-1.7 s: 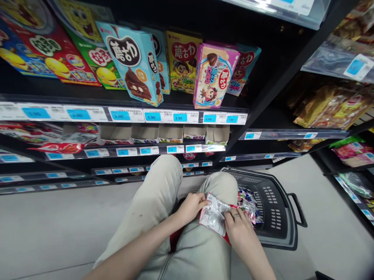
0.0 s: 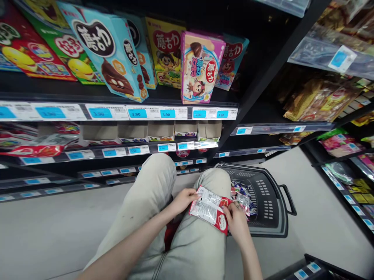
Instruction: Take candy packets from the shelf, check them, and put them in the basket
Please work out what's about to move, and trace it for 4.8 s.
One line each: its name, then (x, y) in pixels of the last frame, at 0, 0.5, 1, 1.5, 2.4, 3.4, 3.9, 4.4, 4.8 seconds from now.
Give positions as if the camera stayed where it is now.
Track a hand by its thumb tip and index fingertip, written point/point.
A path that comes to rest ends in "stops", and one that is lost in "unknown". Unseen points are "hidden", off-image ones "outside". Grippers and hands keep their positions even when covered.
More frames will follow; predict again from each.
left hand: (201, 196)/(198, 201) (206, 205)/(206, 195) (206, 204)/(206, 195) (206, 204)/(206, 196) (205, 204)/(207, 199) (205, 194)/(207, 200) (198, 188)/(193, 200) (195, 189)/(188, 200) (196, 186)/(189, 196)
right hand: (224, 206)/(228, 214) (231, 223)/(234, 209) (228, 226)/(235, 210) (229, 223)/(233, 216) (230, 217)/(233, 214) (227, 211)/(225, 208) (226, 211)/(222, 209) (228, 210)/(222, 214) (227, 218)/(222, 223)

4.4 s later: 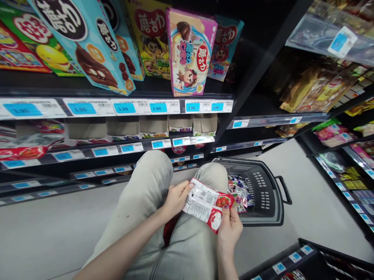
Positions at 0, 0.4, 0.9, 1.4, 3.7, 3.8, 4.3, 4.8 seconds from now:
red and silver strawberry candy packet: (207, 205) (207, 207) (220, 218) (247, 205) (241, 199) stops
red and silver strawberry candy packet: (19, 152) (19, 152) (19, 152) (19, 152) (195, 214) (199, 214) (203, 204) (207, 201)
left hand: (192, 184)/(184, 196) (192, 182)/(186, 192) (206, 193)/(204, 200) (203, 197)/(202, 202) (184, 178)/(180, 194) (189, 177)/(183, 193) (192, 177)/(188, 190) (191, 175)/(188, 187)
right hand: (225, 204)/(220, 208) (224, 211)/(219, 217) (240, 216)/(235, 215) (256, 201)/(251, 205) (221, 209)/(218, 214) (223, 209)/(221, 214) (222, 205)/(217, 204) (228, 205)/(225, 204)

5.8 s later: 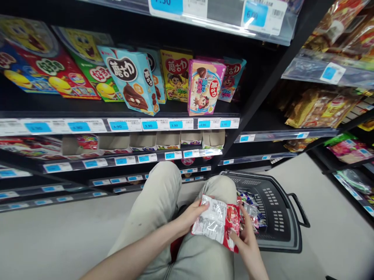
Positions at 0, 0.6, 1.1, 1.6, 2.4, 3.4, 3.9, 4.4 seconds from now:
red and silver strawberry candy packet: (217, 222) (224, 218) (223, 216) (222, 215) (221, 210) (218, 212) stops
left hand: (210, 204)/(212, 196) (211, 216)/(213, 205) (209, 214)/(212, 212) (210, 211)/(214, 210) (206, 200)/(208, 205) (207, 197)/(206, 201) (208, 197)/(206, 200) (207, 195)/(205, 193)
right hand: (233, 227)/(238, 207) (236, 227)/(236, 216) (233, 223)/(232, 218) (234, 218)/(225, 209) (231, 207)/(229, 215) (222, 206)/(223, 215) (230, 212)/(225, 215) (228, 212)/(235, 218)

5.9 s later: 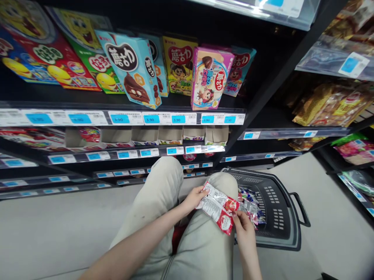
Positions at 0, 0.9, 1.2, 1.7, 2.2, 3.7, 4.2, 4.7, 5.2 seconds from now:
red and silver strawberry candy packet: (217, 208) (219, 212) (216, 213) (212, 210) (244, 231) (243, 192) stops
red and silver strawberry candy packet: (91, 135) (91, 135) (91, 135) (91, 135) (91, 135) hidden (40, 135) (165, 207) (226, 223)
left hand: (211, 191)/(212, 193) (213, 195)/(214, 199) (208, 194)/(210, 198) (203, 186)/(197, 196) (201, 186)/(201, 194) (103, 123)/(98, 120) (23, 138)/(36, 133) (159, 179)/(169, 181) (221, 203)/(222, 206)
right hand: (234, 214)/(232, 216) (234, 214)/(241, 209) (233, 215)/(234, 212) (223, 219)/(223, 214) (258, 241)/(259, 238) unknown

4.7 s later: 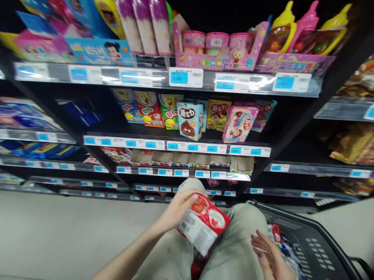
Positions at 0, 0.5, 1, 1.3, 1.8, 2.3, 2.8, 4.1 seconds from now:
red and silver strawberry candy packet: (202, 222) (257, 264) (257, 254) (252, 250) (256, 255) (257, 258) (256, 259) (258, 256)
left hand: (198, 196)/(204, 200) (249, 235)/(251, 241) (241, 238)/(242, 231) (236, 228)/(235, 215) (242, 248)/(246, 230) (240, 243)/(246, 235) (239, 241)/(241, 244) (248, 248)/(244, 247)
right hand: (260, 253)/(257, 235) (273, 271)/(273, 262) (277, 273)/(280, 269) (268, 268)/(281, 257) (268, 272)/(270, 257) (273, 274)/(270, 267) (270, 267)/(268, 272) (265, 262)/(255, 252)

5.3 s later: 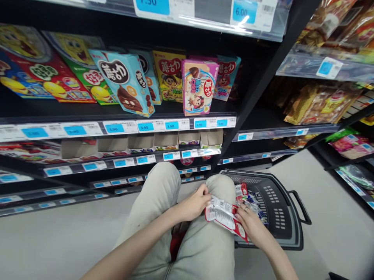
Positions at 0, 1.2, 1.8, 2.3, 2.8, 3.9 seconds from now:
red and silver strawberry candy packet: (226, 217) (224, 219) (216, 216) stops
left hand: (210, 202)/(210, 206) (212, 204)/(217, 207) (211, 209)/(213, 204) (212, 208)/(213, 202) (213, 210)/(214, 203) (206, 192)/(204, 205)
right hand: (236, 213)/(235, 220) (238, 218)/(239, 211) (237, 223)/(236, 214) (234, 225)/(241, 212) (234, 221)/(238, 215) (233, 214)/(232, 220)

